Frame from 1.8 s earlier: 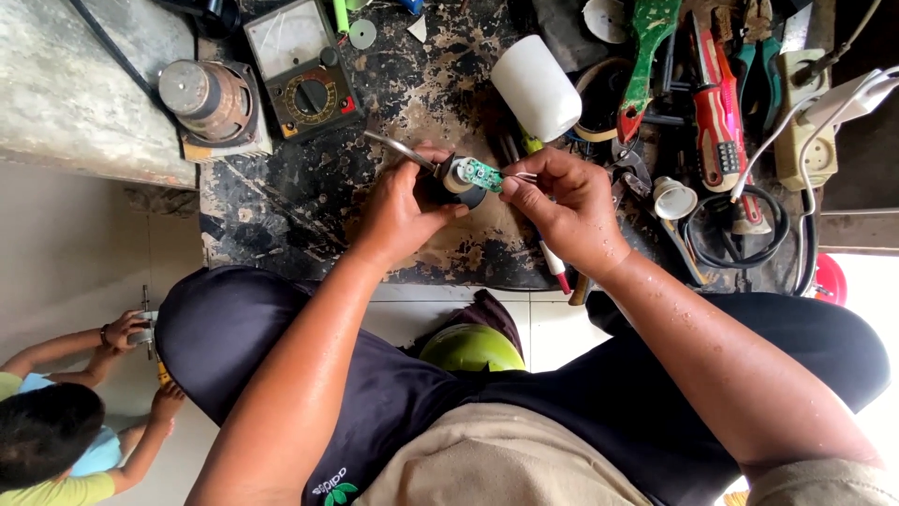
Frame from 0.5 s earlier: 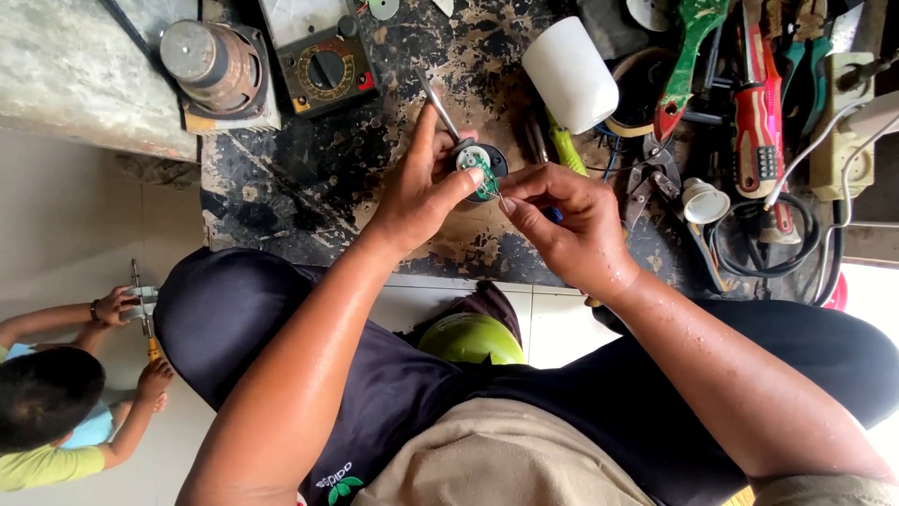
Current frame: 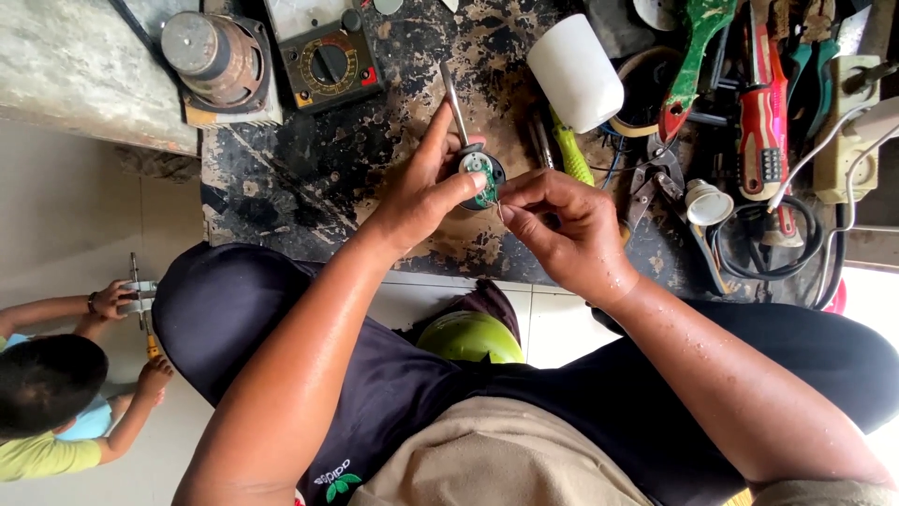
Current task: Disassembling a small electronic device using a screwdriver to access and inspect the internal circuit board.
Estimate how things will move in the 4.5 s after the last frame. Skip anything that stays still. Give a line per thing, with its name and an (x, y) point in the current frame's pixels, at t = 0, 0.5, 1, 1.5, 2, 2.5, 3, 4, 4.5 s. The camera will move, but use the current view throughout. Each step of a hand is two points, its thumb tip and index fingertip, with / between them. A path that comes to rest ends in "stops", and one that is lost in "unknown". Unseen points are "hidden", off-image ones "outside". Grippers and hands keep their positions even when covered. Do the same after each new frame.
small black device with green circuit board and metal spout: (479, 179) (478, 181) (475, 180) (478, 179) (478, 177) (477, 178) (475, 174) (457, 177) (457, 177)
left hand: (486, 182)/(445, 98) (488, 185)/(448, 100) (489, 183)/(447, 99) (481, 176)/(454, 93) (492, 184)/(452, 97) (490, 183)/(453, 95) (486, 191)/(444, 85) (466, 197)/(439, 100) (467, 196)/(436, 96)
right hand: (500, 207)/(503, 210) (490, 222)/(495, 223) (505, 197)/(504, 195) (522, 193)/(514, 197) (510, 199)/(503, 202) (502, 203)/(500, 204) (505, 207)/(503, 208) (485, 229)/(490, 237) (481, 235)/(487, 247)

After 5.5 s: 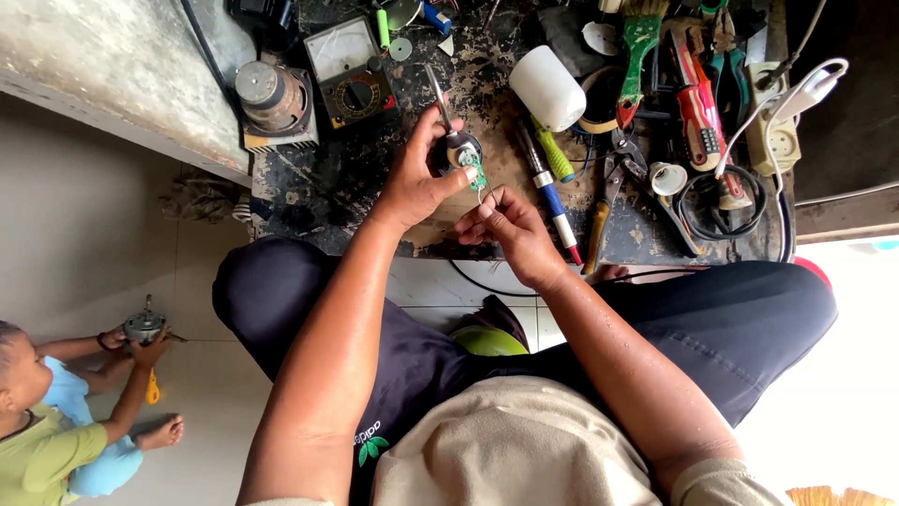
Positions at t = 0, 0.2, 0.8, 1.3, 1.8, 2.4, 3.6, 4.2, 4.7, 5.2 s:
left hand: (471, 175)/(441, 104) (470, 174)/(441, 104) (474, 172)/(446, 103) (477, 175)/(451, 103) (470, 172)/(456, 110) (472, 174)/(459, 110) (475, 172)/(461, 111) (474, 172)/(460, 111) stops
right hand: (481, 205)/(481, 212) (481, 206)/(479, 211) (478, 206)/(478, 211) (477, 208)/(478, 214) (477, 210)/(482, 221) (476, 212)/(481, 222) (478, 215)/(484, 225) (478, 215)/(484, 226) (478, 217)/(483, 226) (476, 220)/(479, 230)

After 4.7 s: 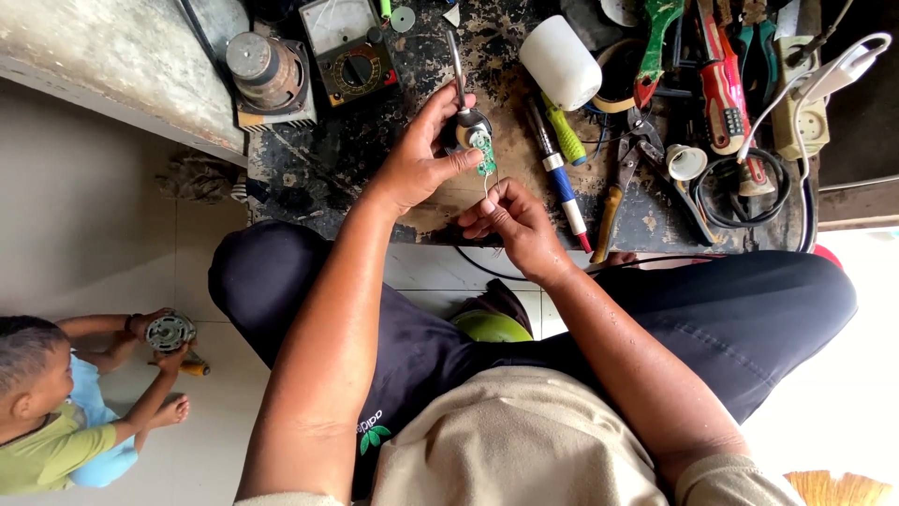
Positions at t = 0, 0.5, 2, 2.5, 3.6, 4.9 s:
right hand: (484, 202)/(490, 211) (483, 205)/(485, 215) (511, 184)/(497, 188) (521, 165)/(508, 180) (503, 181)/(491, 195) (493, 188)/(480, 198)

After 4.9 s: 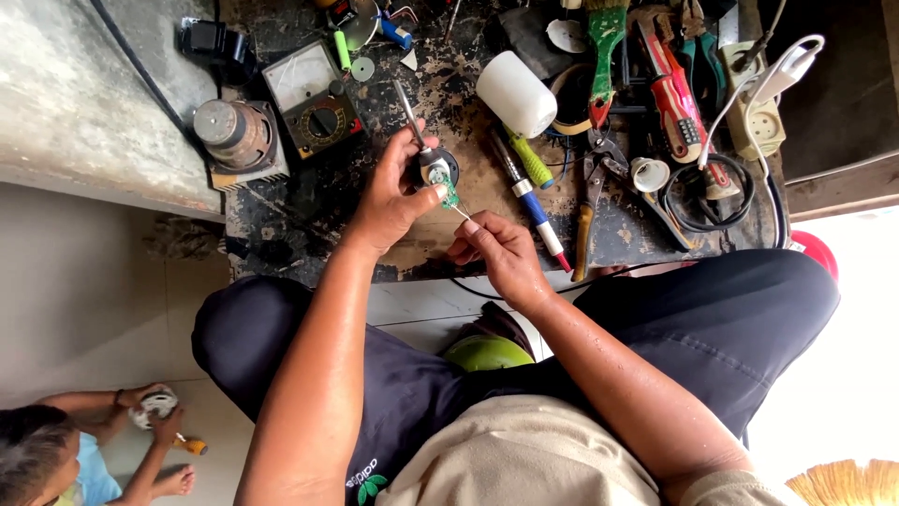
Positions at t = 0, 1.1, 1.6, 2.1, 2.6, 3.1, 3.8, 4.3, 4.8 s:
small black device with green circuit board and metal spout: (438, 171) (441, 172) (442, 172) (443, 184) (446, 191) stops
light green battery: (343, 49) (343, 49) (343, 49) (343, 49) (343, 49) (343, 49) (343, 49) (343, 49) (366, 70)
left hand: (448, 194)/(423, 124) (452, 188)/(422, 119) (453, 189)/(422, 119) (445, 182)/(416, 130) (447, 184)/(412, 125) (439, 191)/(403, 123) (368, 240)/(336, 183) (337, 255)/(310, 203) (346, 238)/(318, 186)
right hand: (466, 223)/(455, 234) (468, 224)/(456, 234) (469, 223)/(457, 234) (466, 233)/(457, 232) (466, 238)/(459, 233) (543, 190)/(543, 173) (509, 169)/(500, 156) (392, 98)/(385, 88) (380, 70)/(386, 65)

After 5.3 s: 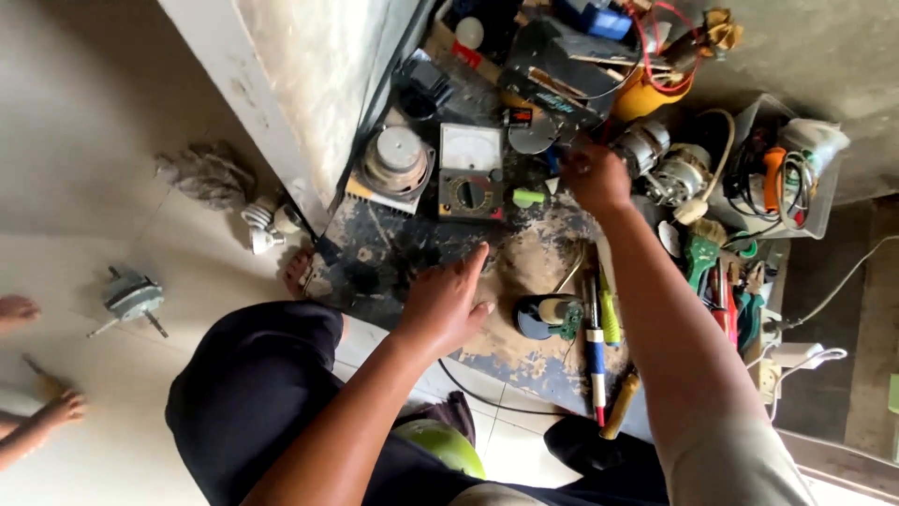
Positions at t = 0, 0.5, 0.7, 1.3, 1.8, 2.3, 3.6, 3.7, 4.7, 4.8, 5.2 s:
blue battery with wires: (558, 156) (588, 182) (607, 210) (545, 416) hidden hidden hidden hidden (561, 365) (559, 366) (538, 348)
left hand: (486, 309)/(484, 248) (509, 306)/(503, 244) (517, 302)/(513, 244) (554, 384)/(554, 376) (563, 391)/(558, 396) (567, 377)/(568, 382) (562, 347)/(565, 339) (570, 346)/(573, 340) (547, 343)/(545, 301) (549, 327)/(546, 294) (496, 316)/(494, 305)
right hand: (560, 170)/(566, 157) (590, 193)/(593, 183) (613, 233)/(623, 217) (525, 426)/(545, 412) (557, 396)/(561, 381) (577, 374)/(576, 377) (587, 355)/(593, 355) (585, 356)/(590, 352) (590, 348)/(594, 354) (592, 347)/(596, 355) (600, 348)/(603, 354)

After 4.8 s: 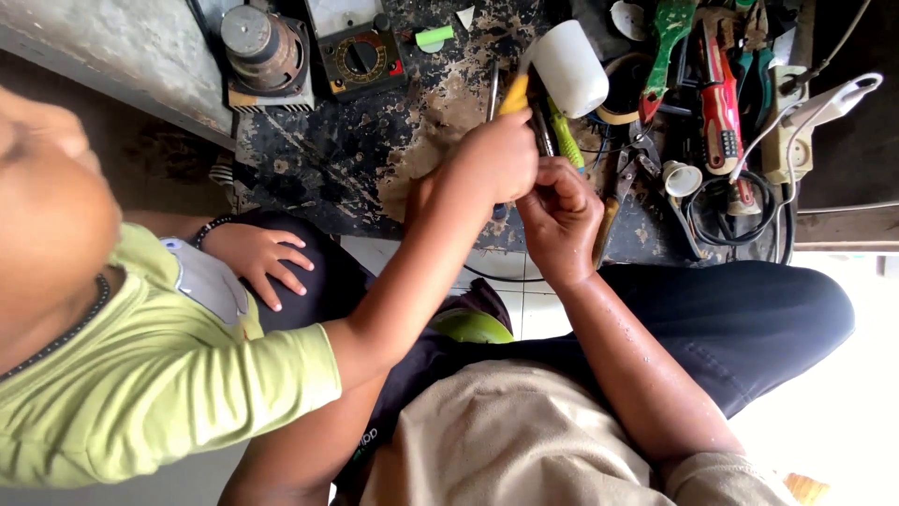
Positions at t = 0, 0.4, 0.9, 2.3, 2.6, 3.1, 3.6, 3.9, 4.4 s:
blue battery with wires: (500, 211) (495, 203) (485, 199) (493, 197) stops
left hand: (500, 177)/(495, 144) (473, 191)/(470, 181) (492, 110)/(490, 98) (494, 168)/(497, 165) stops
right hand: (518, 175)/(523, 182) (524, 173)/(526, 177) (519, 169)/(523, 172) (515, 165)/(520, 165) stops

